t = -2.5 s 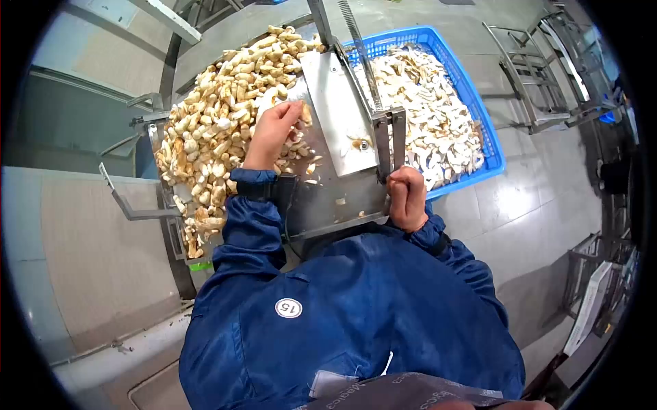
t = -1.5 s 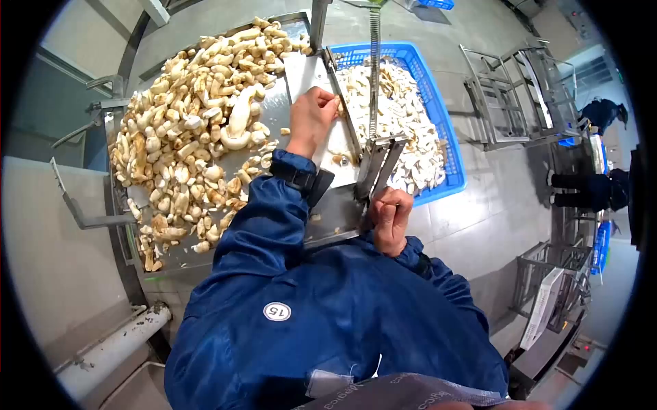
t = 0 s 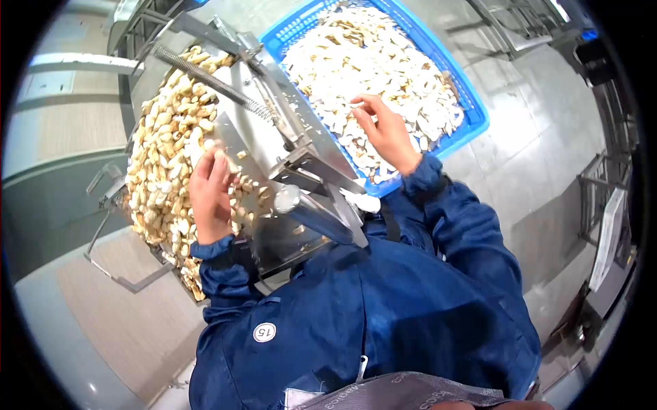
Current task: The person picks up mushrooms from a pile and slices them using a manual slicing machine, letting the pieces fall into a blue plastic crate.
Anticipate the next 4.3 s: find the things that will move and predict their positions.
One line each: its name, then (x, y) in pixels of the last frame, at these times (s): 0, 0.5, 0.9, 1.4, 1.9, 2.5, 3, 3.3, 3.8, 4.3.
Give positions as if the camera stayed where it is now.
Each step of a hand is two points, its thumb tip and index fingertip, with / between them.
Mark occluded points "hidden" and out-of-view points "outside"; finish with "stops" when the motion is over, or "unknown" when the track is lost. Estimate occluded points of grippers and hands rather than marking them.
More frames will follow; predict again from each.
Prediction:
handful of mushroom scraps: hidden hidden hidden hidden hidden (380, 97) (406, 203) (260, 272) (244, 243) (242, 238)
left hand: (220, 156)/(223, 150) (226, 266)/(222, 264) (230, 264)/(226, 262) (230, 262)/(227, 260) (230, 261)/(227, 260) (228, 264)/(224, 257) (231, 234)/(256, 238) (246, 226)/(285, 221) (230, 229)/(243, 228) (227, 229)/(239, 226)
right hand: (357, 113)/(357, 102) (338, 89)/(335, 87) (324, 85)/(325, 84) (329, 90)/(337, 86) (333, 85)/(340, 85) (384, 79)/(379, 87) (422, 168)/(397, 170) (265, 288)/(245, 280) (379, 126)/(365, 112) (385, 88)/(378, 73)

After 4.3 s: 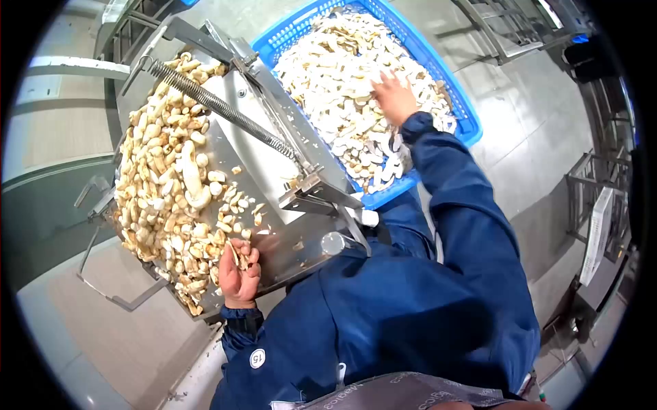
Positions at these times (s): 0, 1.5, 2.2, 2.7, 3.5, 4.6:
metal slicer lever with blade and handle: (313, 199) (313, 199) (325, 218) (328, 197) (325, 182) (313, 199)
handful of mushroom scraps: (240, 256) (216, 270) (194, 322) hidden hidden hidden
small white mushroom: hidden hidden hidden hidden (233, 170) (272, 127)
left hand: (224, 246)/(237, 244) (195, 270)/(203, 249) (188, 328)/(186, 320) (165, 285)/(162, 275) (228, 175)/(231, 162) (267, 128)/(269, 132)
right hand: (380, 98)/(373, 82) (391, 141)/(387, 125) (294, 252)/(292, 230) (317, 230)/(307, 226) (311, 245)/(306, 233) (304, 246)/(297, 247)

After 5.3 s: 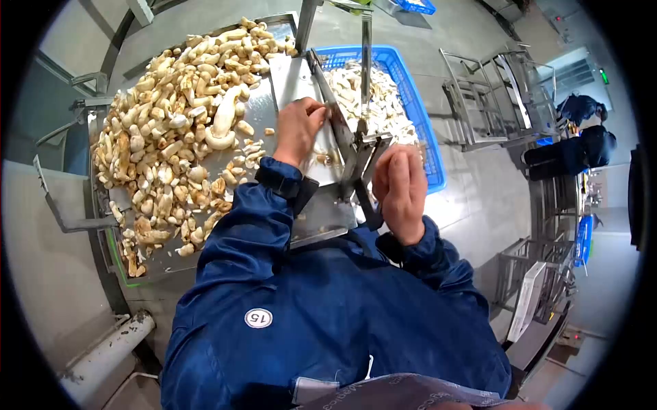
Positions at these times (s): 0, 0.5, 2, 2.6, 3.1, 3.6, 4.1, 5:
left hand: (325, 110)/(323, 111) (323, 110)/(321, 110) (324, 98)/(317, 98) (321, 105)/(319, 102) (324, 108)/(319, 104) (322, 98)/(322, 92) (260, 123)/(258, 113) (242, 126)/(249, 105)
right hand: (398, 157)/(382, 160) (399, 152)/(382, 155) (371, 194)/(364, 191) (375, 191)/(366, 188) (392, 171)/(378, 169) (367, 193)/(362, 191) (365, 196)/(364, 193) (368, 199)/(361, 193)

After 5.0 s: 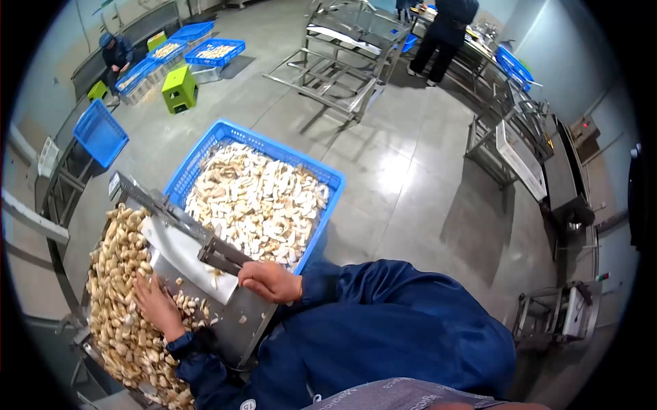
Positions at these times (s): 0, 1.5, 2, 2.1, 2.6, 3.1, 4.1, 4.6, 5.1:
metal slicer lever with blade and handle: (223, 256) (223, 255) (225, 262) (225, 262) (205, 281) (197, 284) (221, 267) (226, 257) (222, 255)
left hand: (161, 292)/(152, 277) (153, 294)/(147, 284) (172, 243)/(178, 236) (177, 240)/(178, 233) (181, 234)/(175, 238) (180, 234)/(176, 236) (182, 237)/(180, 234) (182, 231)/(174, 233) (177, 207)/(177, 197)
right hand: (245, 285)/(241, 283) (244, 284)/(241, 282) (246, 279)/(247, 275) (247, 278)/(247, 274) (207, 258)/(206, 262) (198, 255)/(206, 264) (245, 283)/(243, 278) (249, 285)/(244, 282) (244, 278)/(244, 279)

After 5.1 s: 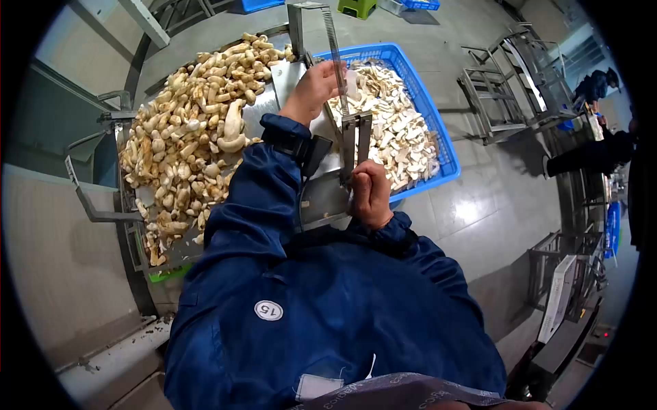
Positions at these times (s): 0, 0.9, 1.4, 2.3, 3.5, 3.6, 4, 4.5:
metal slicer lever with blade and handle: (355, 138) (352, 142) (353, 145) (353, 144) (339, 141) (350, 145) stops
small cream mushroom: hidden hidden (231, 107) (317, 101) (322, 105) (320, 104) hidden hidden
left hand: (342, 71)/(345, 65) (232, 128)/(226, 118) (228, 109)/(225, 105) (313, 96)/(312, 100) (318, 102)/(317, 101) (318, 101)/(317, 100) (317, 88)/(315, 80) (226, 99)/(229, 93)
right hand: (357, 173)/(353, 174) (351, 179)/(349, 175) (356, 178)/(353, 175) (356, 178)/(354, 175) (361, 152)/(356, 149) (359, 176)/(355, 174) (358, 178)/(354, 177) (354, 179)/(352, 175)

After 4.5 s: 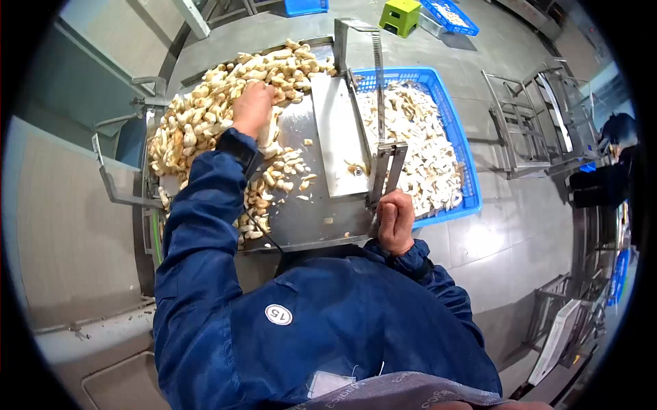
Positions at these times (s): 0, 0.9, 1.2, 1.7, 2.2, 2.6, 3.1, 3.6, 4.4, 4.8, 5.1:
metal slicer lever with blade and handle: (388, 168) (376, 166) (370, 162) (382, 169) (389, 167) (386, 167) (388, 168) (390, 166) (380, 163) (385, 169) (379, 167)
small cream mushroom: (275, 94) (358, 120) (359, 120) (359, 119) hidden hidden hidden hidden hidden hidden hidden
slender cream mushroom: hidden hidden hidden hidden hidden hidden hidden (336, 117) (358, 123) stops
left hand: (266, 103)/(269, 98) (356, 119)/(352, 113) (355, 120)/(351, 112) (356, 120)/(353, 114) (362, 114)/(359, 112) (375, 108)/(369, 90) (284, 86)/(287, 77) (336, 105)/(333, 108) (353, 113)/(345, 111) (357, 115)/(353, 116) (356, 117)/(355, 116)
right hand: (385, 204)/(383, 200) (396, 175)/(393, 172) (401, 155)/(394, 155) (392, 197)/(388, 194) (380, 204)/(383, 200) (376, 207)/(382, 200) (381, 204)/(383, 200) (382, 204)/(383, 200) (402, 147)/(393, 143) (389, 200)/(386, 196) (396, 183)/(393, 179)

